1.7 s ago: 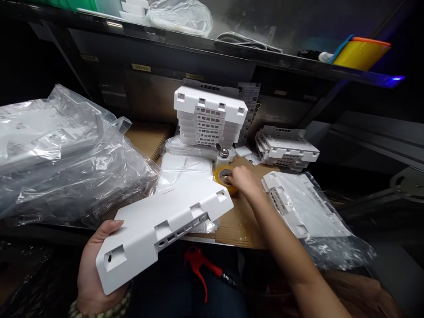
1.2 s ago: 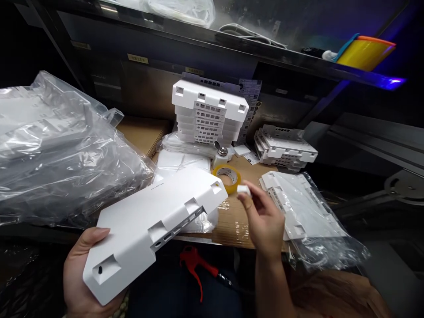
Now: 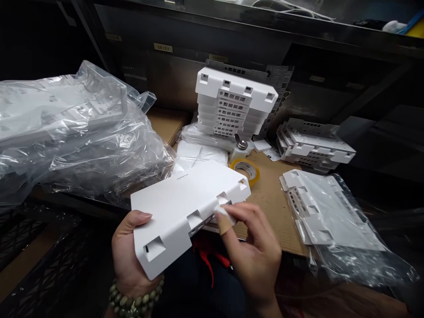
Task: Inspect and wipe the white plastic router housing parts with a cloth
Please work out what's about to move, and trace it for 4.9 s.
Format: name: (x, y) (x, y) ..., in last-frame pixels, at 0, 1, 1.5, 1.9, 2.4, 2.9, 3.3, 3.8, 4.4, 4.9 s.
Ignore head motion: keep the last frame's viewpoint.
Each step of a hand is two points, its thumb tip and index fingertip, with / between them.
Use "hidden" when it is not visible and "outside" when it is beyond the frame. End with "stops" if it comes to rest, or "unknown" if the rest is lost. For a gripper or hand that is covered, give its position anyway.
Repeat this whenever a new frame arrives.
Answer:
white plastic router housing: (187, 210) hidden hidden (187, 214) (201, 219) (211, 219) (215, 210) (217, 211) (222, 200) (212, 197)
small white wiping cloth: (222, 213) (268, 200) (248, 203) (282, 205) (269, 210) (277, 214) (302, 212) (310, 213) (280, 209) (223, 233)
right hand: (220, 217)/(219, 212) (264, 206)/(270, 196) (248, 206)/(249, 199) (285, 203)/(274, 201) (272, 207)/(261, 207) (282, 214)/(273, 213) (308, 210)/(298, 208) (317, 213)/(306, 209) (281, 212)/(276, 207) (225, 238)/(223, 229)

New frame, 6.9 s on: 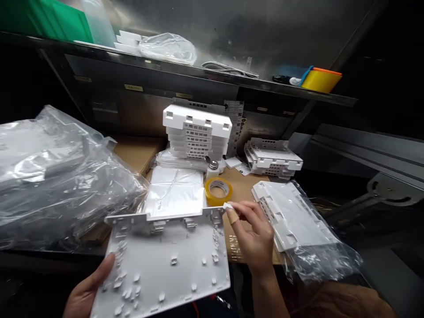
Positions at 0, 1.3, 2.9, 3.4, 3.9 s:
white plastic router housing: (167, 262) (156, 268) outside outside outside
small white wiping cloth: (227, 207) (225, 191) hidden hidden hidden
red air blow gun: (191, 289) (191, 289) hidden (180, 305) hidden
left hand: (125, 258)/(135, 252) (80, 256)/(137, 227) outside outside outside
right hand: (235, 211)/(232, 204) (220, 188)/(227, 186) unknown

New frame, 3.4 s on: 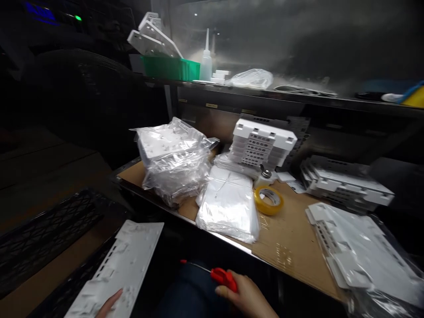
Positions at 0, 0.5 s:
white plastic router housing: (123, 272) (215, 282)
left hand: (124, 295)/(123, 285) (185, 260)/(187, 259)
right hand: (216, 290)/(222, 290) (268, 290)/(241, 278)

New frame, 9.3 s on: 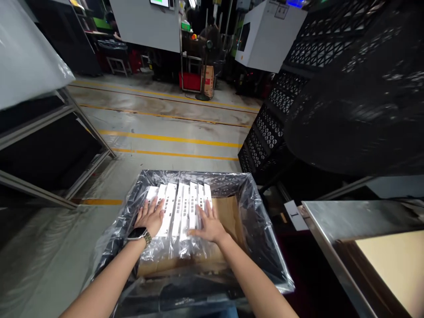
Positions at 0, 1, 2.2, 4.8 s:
stack of bagged router housings: (178, 216) (178, 217) (265, 280) hidden
left hand: (163, 212)/(162, 200) (174, 233)/(183, 216) unknown
right hand: (188, 234)/(198, 205) (208, 237)/(199, 211) unknown

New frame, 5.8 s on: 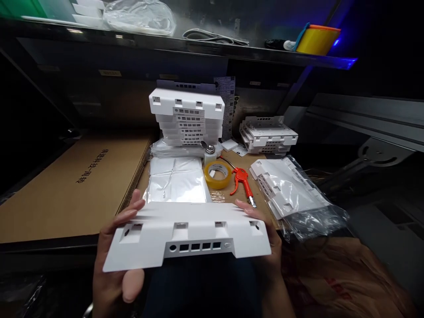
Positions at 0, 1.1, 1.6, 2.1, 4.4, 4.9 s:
small white wiping cloth: (213, 174) (213, 174) (213, 174) (213, 174) (205, 147) (197, 147)
white plastic router housing: (189, 234) (193, 218) (188, 226) (186, 228) (170, 202) (171, 203)
left hand: (130, 287)/(135, 214) (99, 233)/(140, 213) (88, 240)/(139, 205) (169, 229)/(164, 226) (171, 223)/(173, 203) (173, 220)/(176, 204)
right hand: (244, 228)/(246, 214) (264, 239)/(247, 224) (262, 247)/(245, 228) (248, 230)/(241, 215) (212, 147)/(210, 148) (208, 152)/(208, 152)

